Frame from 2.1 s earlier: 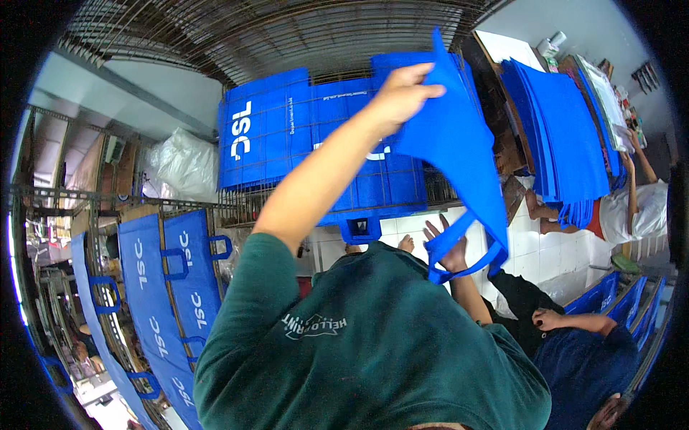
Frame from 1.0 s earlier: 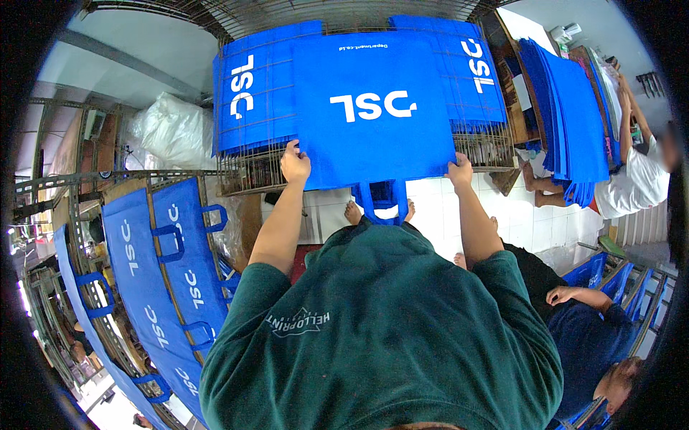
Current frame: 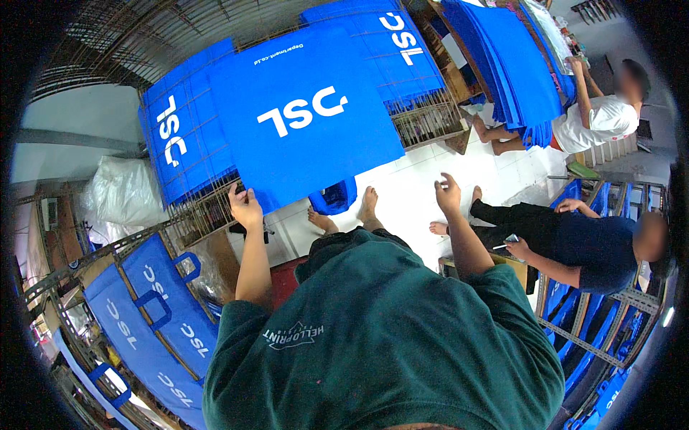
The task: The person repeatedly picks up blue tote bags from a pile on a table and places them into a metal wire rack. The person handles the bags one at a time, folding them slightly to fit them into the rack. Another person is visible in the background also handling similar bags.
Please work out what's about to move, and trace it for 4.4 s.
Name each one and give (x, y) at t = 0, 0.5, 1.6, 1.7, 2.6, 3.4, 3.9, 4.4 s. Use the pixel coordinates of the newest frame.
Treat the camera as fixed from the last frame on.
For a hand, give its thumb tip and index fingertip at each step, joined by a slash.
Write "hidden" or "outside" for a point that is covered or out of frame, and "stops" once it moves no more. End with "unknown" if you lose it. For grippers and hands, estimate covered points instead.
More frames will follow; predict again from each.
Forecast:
blue DSL tote bag: hidden hidden (514, 60) (512, 57) (565, 61) (460, 58) (197, 83) (161, 308)
left hand: (250, 190)/(235, 184) (249, 188)/(236, 184) (285, 256)/(268, 255) (286, 267)/(271, 267) (412, 36)/(399, 20) (474, 3)/(438, 0) unknown
right hand: (436, 183)/(442, 175) (432, 198)/(436, 188) (537, 104)/(531, 117) (531, 102)/(539, 119) (594, 38)/(589, 14) unknown

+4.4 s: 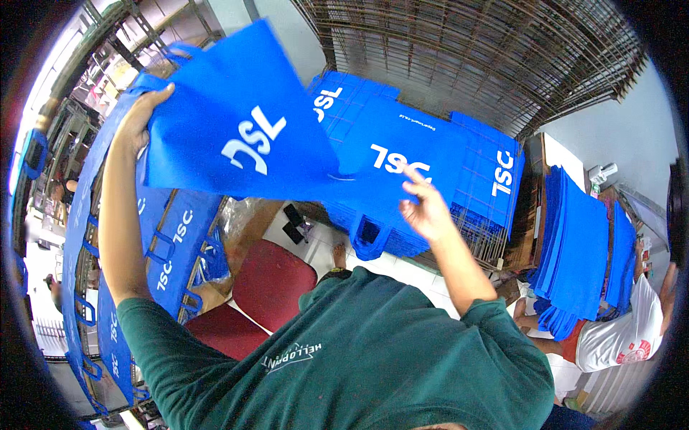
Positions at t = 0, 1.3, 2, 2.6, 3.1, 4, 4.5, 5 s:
blue DSL tote bag: (242, 129) (332, 118) (332, 116) (337, 107) stops
left hand: (172, 85)/(180, 93) (273, 113)/(271, 109) (274, 116)/(273, 112) (306, 139)/(302, 130) (344, 213)/(345, 199) (323, 259)/(313, 259) (335, 262)/(324, 267) (344, 254)/(335, 258)
right hand: (404, 187)/(403, 162) (357, 165)/(361, 164) (362, 172)/(365, 170) (424, 217)/(426, 218) (448, 272)/(454, 271) (460, 299)/(465, 296) (543, 279)/(543, 278) (587, 318)/(576, 305)

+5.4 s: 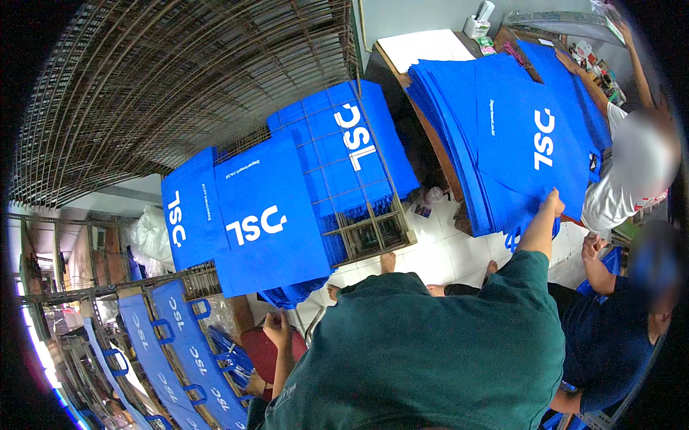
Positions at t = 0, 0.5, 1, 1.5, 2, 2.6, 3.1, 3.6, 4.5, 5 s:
blue DSL tote bag: (533, 138) (533, 138) (538, 154) (425, 310) (283, 341) (248, 219) (326, 165) (327, 154) (332, 151) (333, 147)
left hand: (281, 311)/(279, 322) (278, 317)/(276, 328) (431, 200)/(423, 196) (418, 207)/(428, 192) (250, 289)/(263, 249) (166, 291)/(152, 237) (287, 238)/(275, 223) (296, 227)/(283, 224) (295, 222)/(288, 225) (293, 222)/(287, 223)
right hand: (552, 187)/(554, 201) (561, 185)/(557, 190) (596, 167)/(584, 169) (556, 336)/(544, 296) (496, 283)/(478, 262) (407, 176)/(402, 147) (419, 162)/(418, 153) (426, 142)/(428, 138) stops

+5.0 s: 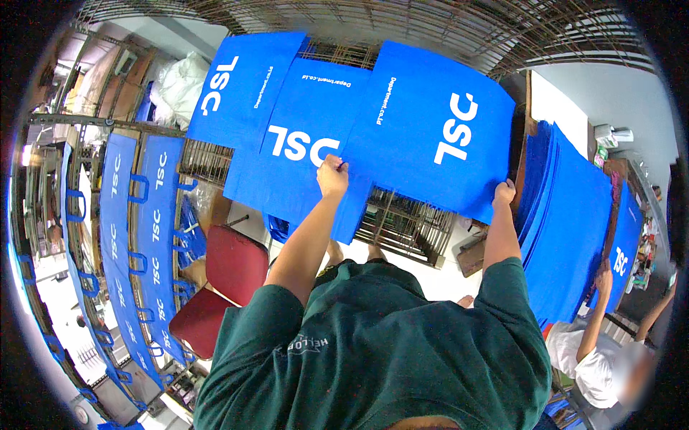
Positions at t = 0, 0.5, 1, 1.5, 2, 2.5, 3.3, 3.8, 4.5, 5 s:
blue DSL tote bag: (622, 249) (572, 249) (547, 250) (552, 280) (554, 386) (522, 351) (286, 161) (299, 153) (306, 144) (310, 144)
metal wire rack shelf: hidden outside outside (282, 74) (297, 146) stops
left hand: (347, 166)/(340, 164) (271, 0)/(290, 1) unknown
right hand: (504, 182)/(507, 179) (560, 293)/(555, 273) (542, 340)/(547, 322) (566, 360)/(570, 356) unknown

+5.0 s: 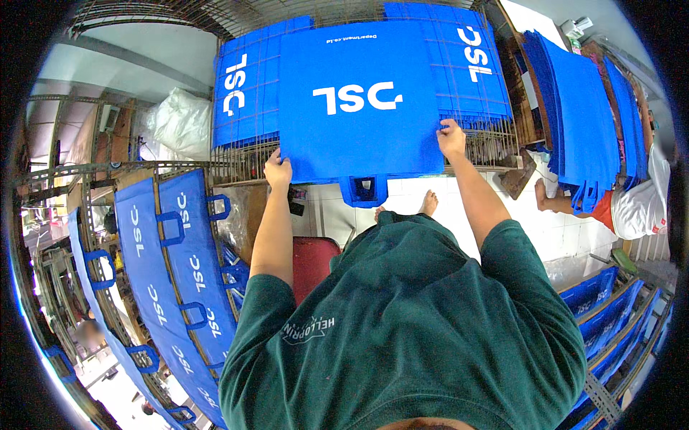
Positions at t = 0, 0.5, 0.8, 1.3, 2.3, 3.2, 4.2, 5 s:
blue DSL tote bag: hidden hidden hidden hidden hidden hidden (607, 117) (590, 100)
left hand: (286, 159)/(278, 148) (275, 165)/(263, 156) (287, 220)/(277, 214) (347, 234)/(344, 229) (290, 175)/(279, 169) (279, 175)/(269, 174) (332, 221)/(311, 209) (404, 218)/(390, 212)
right hand: (439, 131)/(443, 124) (447, 131)/(452, 127) (499, 157)/(505, 157) (494, 214)/(498, 212) (444, 156)/(449, 144) (436, 150)/(441, 142) (604, 192)/(587, 185) (610, 134)/(609, 131)

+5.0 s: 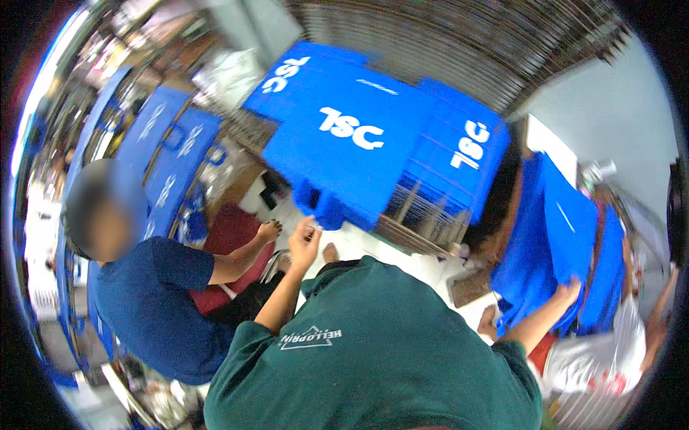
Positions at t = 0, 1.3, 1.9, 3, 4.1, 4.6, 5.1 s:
blue DSL tote bag: (568, 231) (483, 142) (269, 100) (249, 34) (295, 80) stops
left hand: (320, 229)/(312, 219) (563, 14)/(557, 33) unknown
right hand: (576, 271)/(576, 268) (634, 165)/(642, 141) (395, 220)/(331, 242) outside (315, 132)/(319, 130) (312, 132)/(316, 130) (465, 226)/(466, 230)

